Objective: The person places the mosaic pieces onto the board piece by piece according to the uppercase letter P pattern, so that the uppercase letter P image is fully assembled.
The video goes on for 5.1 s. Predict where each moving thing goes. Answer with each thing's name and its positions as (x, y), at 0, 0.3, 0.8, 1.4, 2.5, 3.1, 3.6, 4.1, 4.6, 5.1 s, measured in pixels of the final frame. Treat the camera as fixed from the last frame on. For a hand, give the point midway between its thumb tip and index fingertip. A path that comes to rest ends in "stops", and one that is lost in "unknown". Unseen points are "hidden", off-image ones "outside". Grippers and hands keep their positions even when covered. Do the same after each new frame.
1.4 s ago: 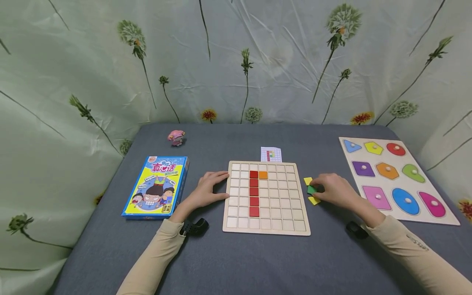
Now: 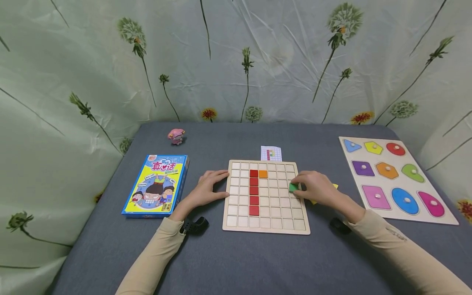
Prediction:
green square mosaic tile: (293, 188) (289, 188) (282, 188) (274, 189) (266, 190) stops
right hand: (291, 190) (287, 190) (280, 190) (272, 190) (264, 192) (262, 192) (262, 192) (271, 187) (283, 183) (294, 182)

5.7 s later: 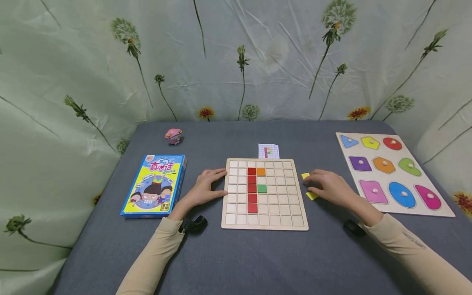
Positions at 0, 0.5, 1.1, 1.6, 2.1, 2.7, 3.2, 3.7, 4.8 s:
yellow quarter-circle mosaic tile: (312, 196) (311, 195) (311, 195) (308, 190) (301, 183) (289, 178) (280, 174) (275, 172) (271, 172)
right hand: (306, 186) (308, 196) (307, 197) (305, 193) (296, 185) (285, 179) (277, 177) (272, 175) (268, 173)

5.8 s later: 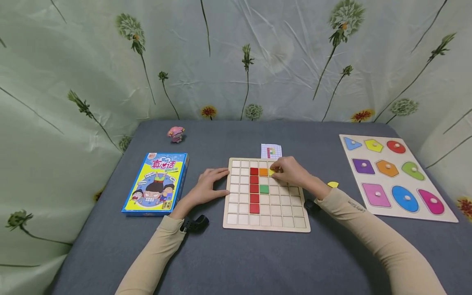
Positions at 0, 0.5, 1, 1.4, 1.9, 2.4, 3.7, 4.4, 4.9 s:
yellow square mosaic tile: (309, 180) (309, 180) (309, 180) (309, 180) (309, 178) (309, 178) (306, 178) (299, 178) (291, 177)
right hand: (270, 174) (281, 171) (295, 171) (303, 172) (308, 176) (309, 179) (306, 179) (298, 179) (290, 179)

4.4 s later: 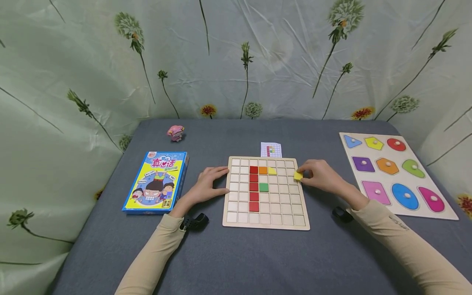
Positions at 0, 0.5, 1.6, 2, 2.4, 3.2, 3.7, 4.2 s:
yellow square mosaic tile: (298, 176) (290, 176) (280, 178) (277, 178) (275, 178) stops
right hand: (297, 177) (289, 177) (279, 180) (276, 180) (274, 180) (273, 179) (289, 176) (302, 175)

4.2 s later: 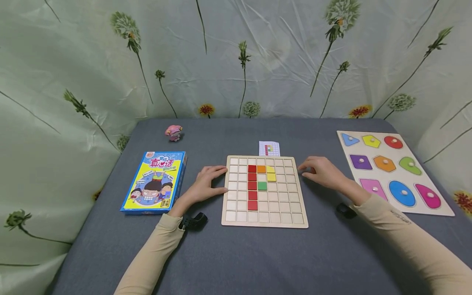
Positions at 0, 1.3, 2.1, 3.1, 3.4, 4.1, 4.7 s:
yellow quarter-circle mosaic tile: hidden (331, 181) (324, 181) (321, 179) (319, 179) (310, 179) (304, 179)
right hand: (300, 173) (329, 181) (321, 182) (320, 180) (318, 180) (309, 180) (302, 179)

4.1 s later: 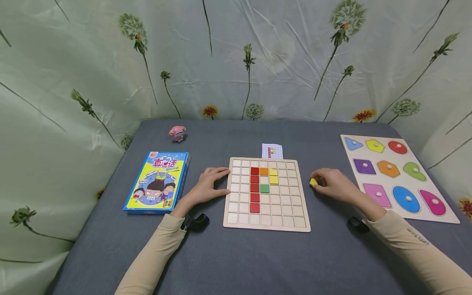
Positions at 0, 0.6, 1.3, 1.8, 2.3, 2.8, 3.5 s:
yellow quarter-circle mosaic tile: (313, 182) (306, 182) (296, 183) (290, 184) (286, 185) (283, 185) hidden
right hand: (312, 183) (304, 182) (294, 184) (288, 186) (284, 187) (280, 187) unknown

